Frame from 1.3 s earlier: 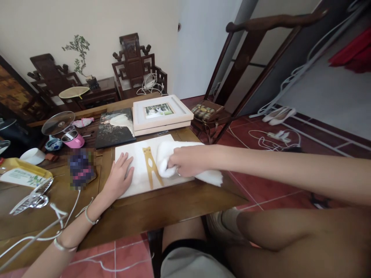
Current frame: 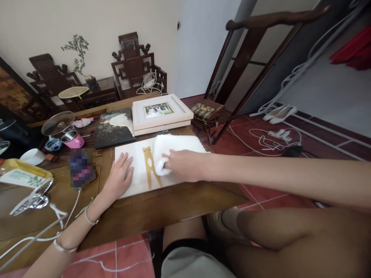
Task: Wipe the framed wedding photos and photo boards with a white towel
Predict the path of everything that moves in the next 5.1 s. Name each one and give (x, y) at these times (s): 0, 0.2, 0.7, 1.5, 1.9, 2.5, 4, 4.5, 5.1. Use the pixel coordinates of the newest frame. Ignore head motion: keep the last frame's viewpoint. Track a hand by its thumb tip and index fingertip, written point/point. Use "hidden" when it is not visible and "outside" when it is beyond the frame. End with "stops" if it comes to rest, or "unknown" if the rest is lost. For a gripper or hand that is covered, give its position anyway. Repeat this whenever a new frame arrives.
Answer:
white towel: (177, 151) (181, 162) (178, 154) (186, 170) hidden hidden (159, 159) (153, 150) (157, 173)
left hand: (132, 168)/(134, 159) (132, 168)/(134, 159) (132, 168)/(133, 159) (132, 168)/(134, 159) (134, 168)/(135, 159) (133, 168)/(135, 159) (130, 168)/(133, 160) (131, 169)/(133, 160) (127, 166)/(126, 154)
right hand: (178, 170)/(173, 172) (181, 183)/(176, 186) (179, 171)/(175, 174) (187, 180)/(182, 185) unknown

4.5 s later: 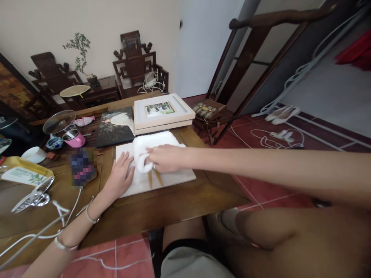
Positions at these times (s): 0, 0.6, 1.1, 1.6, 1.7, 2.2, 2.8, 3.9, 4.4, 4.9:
white towel: (155, 148) (160, 172) (150, 141) (147, 176) (148, 168) (136, 148) (149, 144) (167, 141) (173, 161) (164, 144)
left hand: (133, 168)/(135, 159) (129, 164)/(128, 153) (127, 163)/(127, 152) (120, 156)/(121, 148) (123, 159)/(124, 151) (125, 164)/(130, 159) (118, 166)/(122, 157) (126, 166)/(130, 156) (128, 166)/(132, 156) (123, 166)/(128, 156)
right hand: (156, 164)/(149, 168) (159, 202)/(153, 202) (147, 159)/(136, 156) (150, 208)/(150, 212) (154, 192)/(154, 196) (126, 155)/(128, 158) (141, 141)/(136, 146) (167, 160)/(161, 158) (182, 185)/(180, 184) (163, 162)/(159, 160)

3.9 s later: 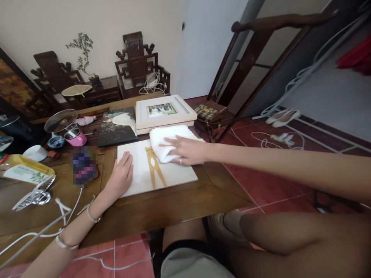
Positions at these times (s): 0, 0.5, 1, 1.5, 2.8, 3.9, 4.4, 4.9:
white towel: (173, 142) (178, 162) (169, 145) (173, 156) (169, 149) (161, 147) (164, 175) (158, 148)
right hand: (173, 161)/(166, 159) (187, 185)/(185, 185) (168, 163)/(164, 161) (178, 176)/(173, 177) (158, 160)/(155, 160) (153, 164)/(148, 162) (156, 201)/(153, 200) (153, 166)/(145, 162)

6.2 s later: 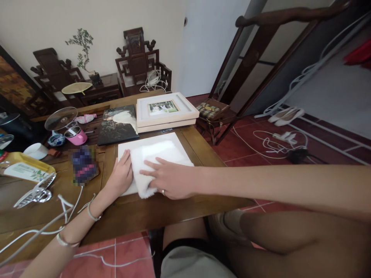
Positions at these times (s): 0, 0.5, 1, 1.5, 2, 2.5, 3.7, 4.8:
white towel: (158, 164) (156, 149) (162, 162) (159, 152) (162, 164) (162, 145) (186, 162) (183, 153)
right hand: (159, 189)/(150, 187) (155, 167)/(147, 166) (158, 190)/(149, 181) (155, 169)/(148, 168) (158, 188)/(151, 184) (155, 158)/(151, 156) (178, 178)/(175, 178) (173, 163)/(168, 161)

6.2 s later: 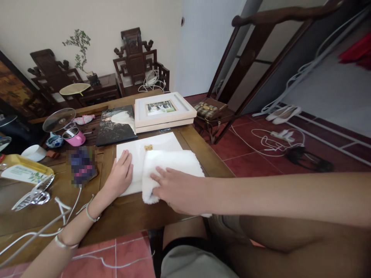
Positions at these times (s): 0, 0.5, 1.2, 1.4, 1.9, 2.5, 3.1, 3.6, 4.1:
white towel: (172, 173) (165, 152) (160, 155) (164, 159) (160, 169) (162, 171) (161, 158) (157, 152) (162, 172)
right hand: (167, 199)/(158, 194) (159, 166)/(150, 163) (156, 172)/(144, 169) (159, 180)/(148, 176) (155, 192)/(146, 189) (160, 201)/(149, 196) (156, 179)/(144, 176) (155, 169)/(143, 167) (160, 204)/(152, 199)

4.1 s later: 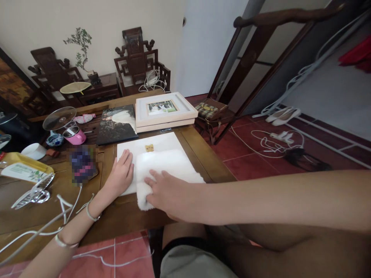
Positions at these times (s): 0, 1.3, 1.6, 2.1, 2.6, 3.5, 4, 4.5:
white towel: (166, 174) (164, 164) (164, 154) (170, 180) (167, 155) (170, 176) (170, 162) (165, 161)
right hand: (165, 205)/(156, 201) (162, 186)/(153, 184) (163, 171)/(152, 168) (168, 210)/(160, 206) (164, 173)/(152, 169) (166, 200)/(158, 197) (168, 188)/(155, 182) (163, 180)/(154, 178)

